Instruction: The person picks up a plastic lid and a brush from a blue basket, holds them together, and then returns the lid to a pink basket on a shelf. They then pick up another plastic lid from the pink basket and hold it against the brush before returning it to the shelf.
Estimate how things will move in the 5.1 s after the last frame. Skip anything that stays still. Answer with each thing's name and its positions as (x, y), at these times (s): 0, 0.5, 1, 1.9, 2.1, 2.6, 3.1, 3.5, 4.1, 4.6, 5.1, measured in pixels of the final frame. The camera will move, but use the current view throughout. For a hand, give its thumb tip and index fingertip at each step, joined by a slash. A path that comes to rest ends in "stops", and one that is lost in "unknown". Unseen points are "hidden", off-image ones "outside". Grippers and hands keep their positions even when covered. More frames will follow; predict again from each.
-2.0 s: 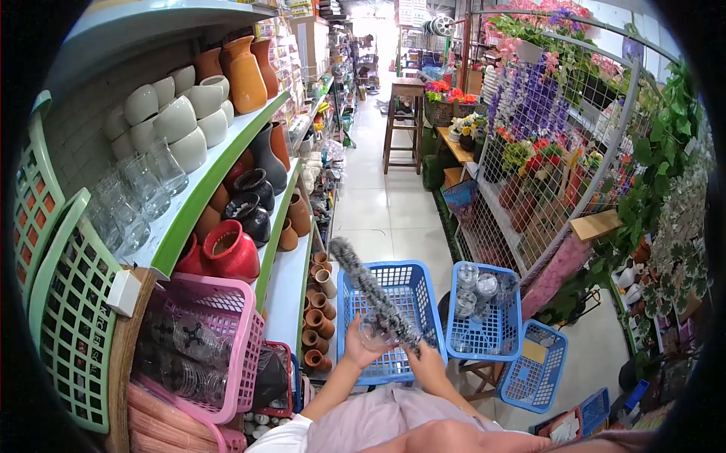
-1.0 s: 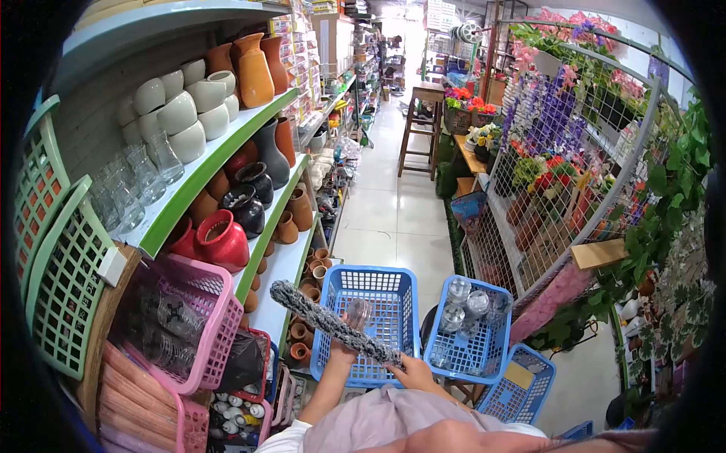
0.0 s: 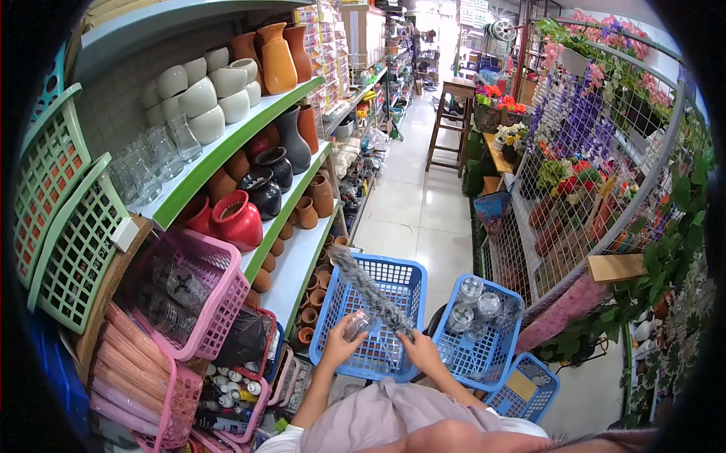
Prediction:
gray fluffy duster: (371, 294) (371, 317) stops
round clear plastic lid: (358, 325) (344, 344) (299, 337) (173, 321) (174, 319) (177, 321) (175, 319) (171, 318) stops
left hand: (366, 334)/(359, 314) (339, 340)/(334, 328) (291, 339)/(283, 324) (167, 332)/(147, 315) (165, 334)/(145, 317) (166, 336)/(147, 316) (163, 337)/(143, 315) (161, 335)/(144, 319) (158, 332)/(146, 319) (301, 332)/(299, 321) (465, 366)/(467, 361)
right hand: (396, 337)/(405, 343) (393, 350)/(398, 336) (305, 337)/(298, 322) (171, 315)/(156, 299) (170, 315)/(165, 298) (179, 320)/(166, 301) (174, 316)/(164, 298) (172, 318)/(165, 298) (173, 315)/(167, 292) (307, 330)/(303, 316) (463, 366)/(464, 360)

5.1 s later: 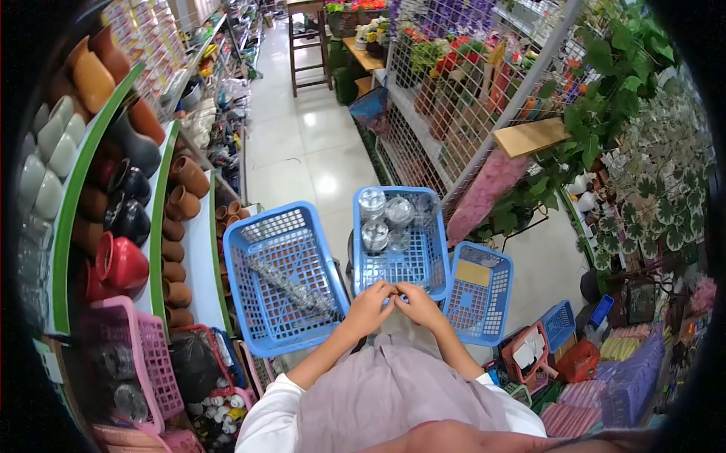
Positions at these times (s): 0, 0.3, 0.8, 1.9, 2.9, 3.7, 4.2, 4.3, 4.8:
gray fluffy duster: (295, 292) (295, 292) (295, 292) (295, 292) (258, 312) (272, 308) (234, 271) (227, 269) (256, 291)
round clear plastic lid: (374, 236) (374, 236) (378, 238) (285, 294) (233, 310) (225, 311) (246, 315) (249, 313) (231, 300)
left hand: (394, 300)/(395, 293) (392, 241)/(390, 229) (373, 247)/(370, 221) (274, 308)/(273, 297) (231, 327)/(229, 308) (223, 319)/(222, 305) (249, 329)/(250, 310) (251, 329)/(252, 311) (227, 313)/(229, 296)
right hand: (394, 298)/(392, 291) (396, 238)/(391, 241) (381, 235)/(381, 236) (307, 285)/(309, 282) (307, 357)/(317, 347) (316, 367)/(323, 352) (274, 331)/(288, 320) (267, 326)/(279, 315) (298, 349)/(310, 338)

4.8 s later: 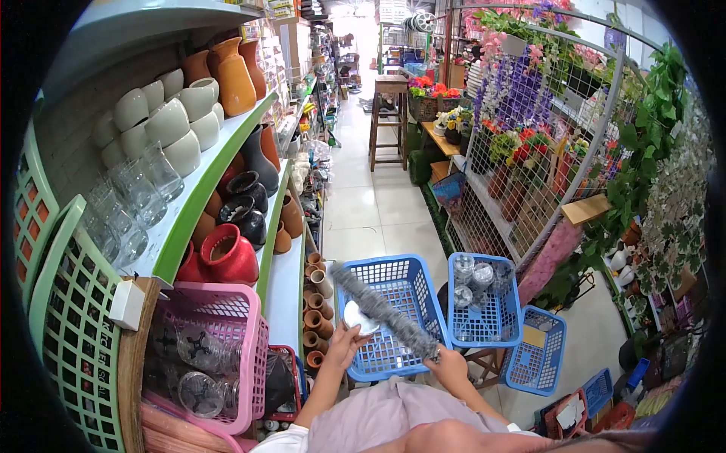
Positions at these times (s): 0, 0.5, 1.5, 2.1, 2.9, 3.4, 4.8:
gray fluffy duster: (385, 313) (338, 309) (403, 256) (375, 325) (447, 357) (461, 393) (388, 279)
round clear plastic lid: (362, 316) (378, 316) (387, 324) (374, 333) (430, 370) (479, 391) (402, 329)
left hand: (356, 327)/(355, 314) (372, 331)/(370, 320) (379, 329)/(385, 319) (373, 342)/(368, 331) (429, 376)/(422, 362) (475, 405)/(472, 391) (396, 342)/(396, 329)
right hand: (420, 363)/(432, 354) (390, 350)/(402, 336) (405, 319)/(414, 309) (418, 374)/(426, 361) (491, 398)/(496, 382) (506, 421)/(510, 409) (422, 334)/(428, 323)

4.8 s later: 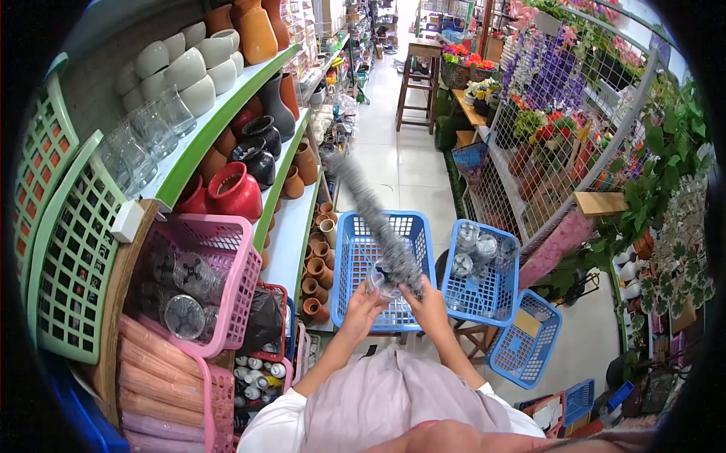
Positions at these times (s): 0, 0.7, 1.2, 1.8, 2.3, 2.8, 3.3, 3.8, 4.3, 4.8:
gray fluffy duster: (378, 226) (390, 228) (347, 259) (358, 244) (352, 260) (387, 249) (374, 267) (382, 275) stops
round clear plastic lid: (385, 280) (352, 278) (356, 278) (362, 280) (365, 280) (358, 292) (336, 330) (245, 317) (187, 316) (186, 317)
left hand: (375, 291)/(379, 279) (336, 265)/(351, 262) (353, 256)/(365, 260) (357, 258)/(366, 271) (356, 267)/(367, 258) (361, 288)/(369, 285) (325, 333)/(338, 323) (224, 337)/(211, 323) (186, 332)/(163, 328) (192, 341)/(165, 330)
right hand: (402, 287)/(411, 278) (406, 283)/(410, 281) (385, 299)/(398, 297) (396, 279)/(408, 277) (399, 300)/(408, 289) (415, 281)/(424, 283) (391, 298)/(392, 285) (267, 317)/(249, 293) (199, 304)/(180, 291) (202, 312)/(171, 293)

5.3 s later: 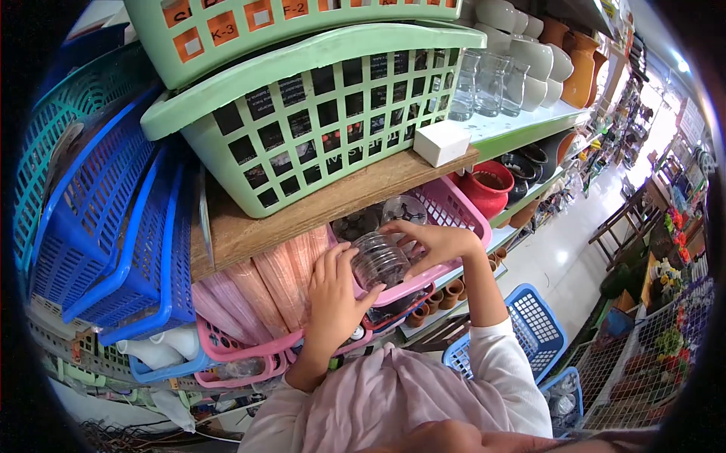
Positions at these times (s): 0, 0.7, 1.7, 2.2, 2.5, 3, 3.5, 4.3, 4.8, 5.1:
gray fluffy duster: (503, 354) (503, 354) (503, 354) (503, 354) (503, 354) (503, 354) (501, 355) (551, 351) (528, 344) (516, 352)
round clear plastic lid: hidden hidden (541, 415) (532, 418) (549, 421) (546, 368) (511, 334) (527, 328) (529, 332) (538, 342)
left hand: (377, 287)/(358, 255) (486, 323)/(491, 315) (537, 418)/(532, 421) (529, 418)/(524, 411) (543, 423)/(544, 413) (534, 368)/(537, 366) (498, 337)/(502, 332) (516, 332)/(525, 323) (518, 335)/(519, 332) (526, 346)/(537, 339)
right hand: (408, 279)/(385, 229) (503, 309)/(505, 297) (540, 426)/(535, 427) (528, 422)/(533, 424) (539, 432)/(542, 433) (556, 387)/(551, 382) (494, 394)/(500, 392) (517, 419)/(520, 420) (516, 414)/(532, 408) (508, 427)/(515, 427)

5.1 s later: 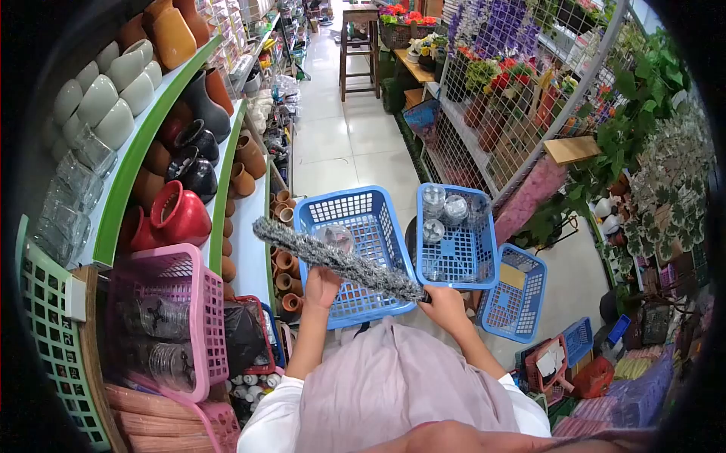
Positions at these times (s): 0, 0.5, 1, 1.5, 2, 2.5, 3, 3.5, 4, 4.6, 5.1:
gray fluffy duster: (340, 262) (399, 271) (425, 274) (399, 265) (351, 234) (328, 226) (306, 242) (353, 187) (363, 170) (339, 188) (336, 236)
round clear plastic lid: (334, 242) (389, 262) (410, 285) (394, 279) (344, 252) (332, 245) (340, 242) (336, 250) (347, 261) (339, 258) (336, 257)
left hand: (327, 259)/(331, 241) (381, 280)/(378, 261) (407, 300)/(402, 281) (389, 296)/(385, 276) (340, 269)/(343, 251) (332, 266)/(334, 238) (336, 265)/(337, 241) (333, 272)/(337, 240) (338, 265)/(334, 234) (321, 247)/(340, 241) (313, 241)/(337, 234)
right hand: (419, 301)/(426, 293) (473, 314)/(477, 305) (492, 320)/(494, 311) (470, 311)/(473, 301) (422, 288)/(428, 280) (393, 282)/(400, 272) (384, 284)/(389, 276) (381, 256)/(388, 255) (362, 254)/(360, 257) (379, 259)/(387, 270) (388, 287)/(403, 292)

